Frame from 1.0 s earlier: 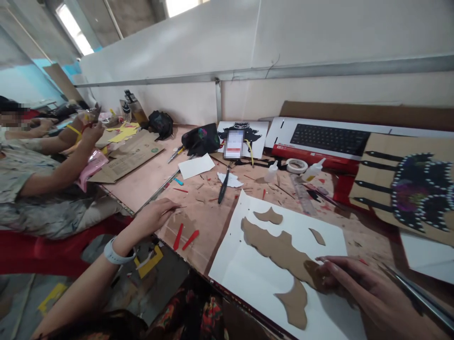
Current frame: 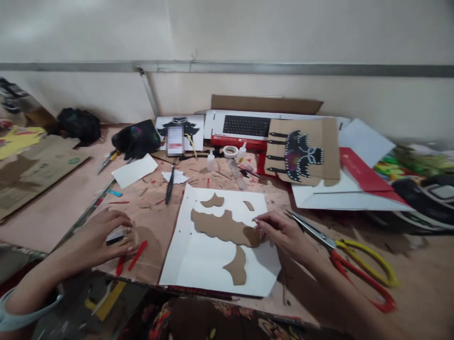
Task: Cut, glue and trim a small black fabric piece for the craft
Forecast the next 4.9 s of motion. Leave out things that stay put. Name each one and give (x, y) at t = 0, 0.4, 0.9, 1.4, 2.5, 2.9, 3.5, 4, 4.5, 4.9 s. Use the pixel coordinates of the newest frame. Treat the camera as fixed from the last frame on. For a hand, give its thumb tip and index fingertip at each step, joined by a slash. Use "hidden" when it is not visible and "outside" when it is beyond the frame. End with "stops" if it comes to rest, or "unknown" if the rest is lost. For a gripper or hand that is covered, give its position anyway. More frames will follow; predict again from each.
large scalloped cardboard template: (224, 228) (224, 228) (230, 229) (229, 230) (211, 209) (166, 194) (156, 198) (163, 199) (176, 198) (172, 196)
small wing-shaped cardboard template: (213, 201) (213, 201) (213, 201) (213, 201) (213, 201) (213, 201) (216, 206) (218, 210) (215, 218) (211, 226)
tiny curved cardboard piece: (249, 205) (249, 205) (249, 205) (249, 205) (246, 209) (245, 210) (222, 202) (223, 207) hidden hidden
left hand: (138, 242)/(139, 226) (207, 267)/(217, 228) (213, 233)/(215, 207) unknown
right hand: (258, 222)/(256, 226) (255, 238)/(254, 221) (252, 251)/(253, 229) (254, 250)/(251, 224) (251, 206)/(255, 206) (248, 212)/(250, 208) (226, 211)/(219, 200) (227, 215)/(225, 210) (253, 272)/(235, 259) (254, 263)/(246, 263)

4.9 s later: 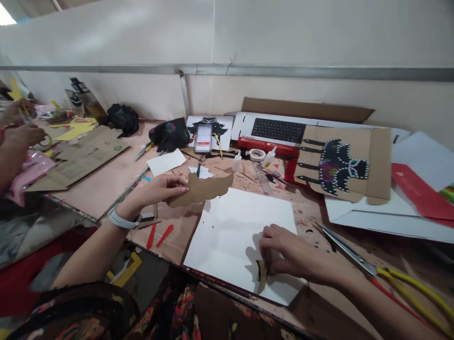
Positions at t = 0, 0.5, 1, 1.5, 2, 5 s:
large scalloped cardboard template: (201, 189) (161, 202) (154, 215) (156, 216) stops
small wing-shaped cardboard template: (234, 224) (230, 233) hidden hidden hidden hidden
small wing-shaped cardboard template: (261, 276) (231, 235) hidden hidden hidden hidden
cardboard with beaded black decoration: (344, 164) (344, 164) (344, 164) (344, 164) (344, 164) (406, 157)
left hand: (189, 189)/(188, 191) (150, 195)/(149, 197) (148, 208)/(144, 211) unknown
right hand: (276, 267)/(268, 266) (233, 242)/(242, 235) (174, 231)/(178, 221) (171, 229)/(178, 216) (232, 224)/(232, 205) (379, 170)/(365, 161)

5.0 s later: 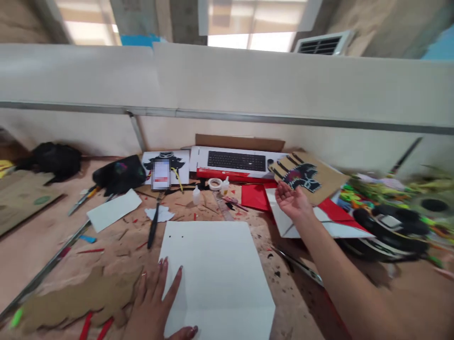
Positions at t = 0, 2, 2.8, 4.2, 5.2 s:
large white card sheet: (211, 281) (208, 294) stops
cardboard with beaded black decoration: (309, 177) (305, 196) stops
large black fabric piece: (119, 176) (165, 77) (322, 272) (267, 231) (275, 240)
left hand: (184, 319)/(181, 270) (111, 32)/(113, 52) (278, 215)/(280, 203) (220, 242)/(215, 240) (236, 285)/(243, 246)
right hand: (298, 188)/(288, 183) (243, 227)/(240, 183) (353, 254)/(333, 236) (276, 272)/(273, 262) (245, 248)/(246, 251)

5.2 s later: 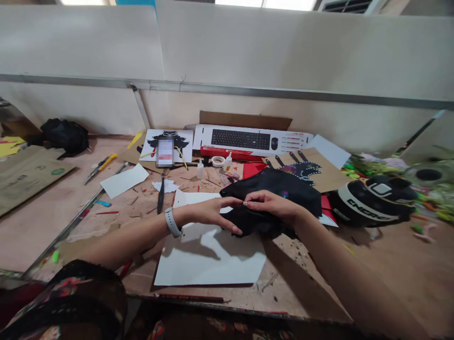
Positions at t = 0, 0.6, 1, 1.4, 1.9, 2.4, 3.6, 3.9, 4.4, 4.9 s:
large black fabric piece: (273, 200) (270, 202) (278, 202) (274, 199) (272, 199) (272, 199) (267, 205) (273, 207) (269, 216) (261, 214)
left hand: (236, 234)/(244, 208) (199, 230)/(202, 221) (145, 214)/(148, 206) (115, 254)/(118, 237) (114, 251)/(126, 236) (128, 218)/(133, 211) (145, 201)/(148, 197) (186, 222)/(189, 215) (202, 245)/(191, 242) (185, 165)/(183, 170)
right hand: (245, 205)/(246, 210) (238, 219)/(244, 225) (238, 219)/(244, 226) (241, 218)/(244, 225) (239, 219)/(241, 226) (239, 219)/(242, 226) (235, 227)/(226, 225) (240, 234)/(234, 230) (235, 222)/(229, 223) (217, 167)/(216, 166)

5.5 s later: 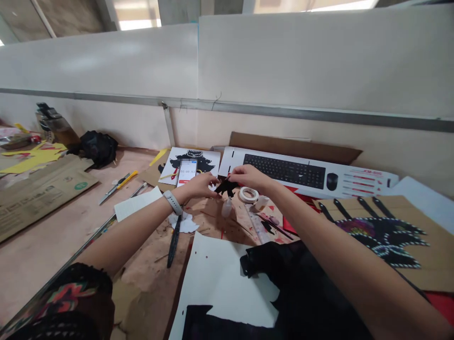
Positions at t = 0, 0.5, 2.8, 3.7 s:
large black fabric piece: (312, 297) (312, 297) (312, 297) (288, 329)
small black fabric scrap: (226, 186) (227, 181) (217, 194) (217, 194)
small white card: (137, 204) (137, 204) (159, 194) (170, 216)
left hand: (220, 197)/(221, 187) (213, 185)/(211, 188) (146, 207)/(152, 204) unknown
right hand: (230, 180)/(231, 183) (241, 174)/(239, 173) (303, 234)/(297, 220) (357, 308)/(344, 310)

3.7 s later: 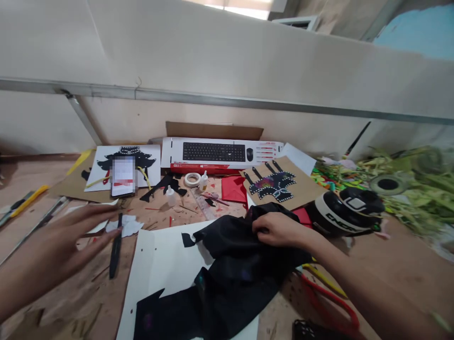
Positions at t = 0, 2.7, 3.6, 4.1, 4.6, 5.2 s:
large black fabric piece: (231, 269) (221, 315) (221, 292) stops
red and white folded card stack: (298, 214) (273, 164) (275, 166) (277, 168) (286, 161) (264, 219)
red fabric piece: hidden (296, 221) (293, 218) (300, 214) (271, 174) (300, 196)
right hand: (262, 234)/(257, 238) (301, 167)/(284, 160) (304, 169)/(284, 163) (304, 171)/(285, 166) (306, 166)/(287, 164) (265, 236)/(257, 215)

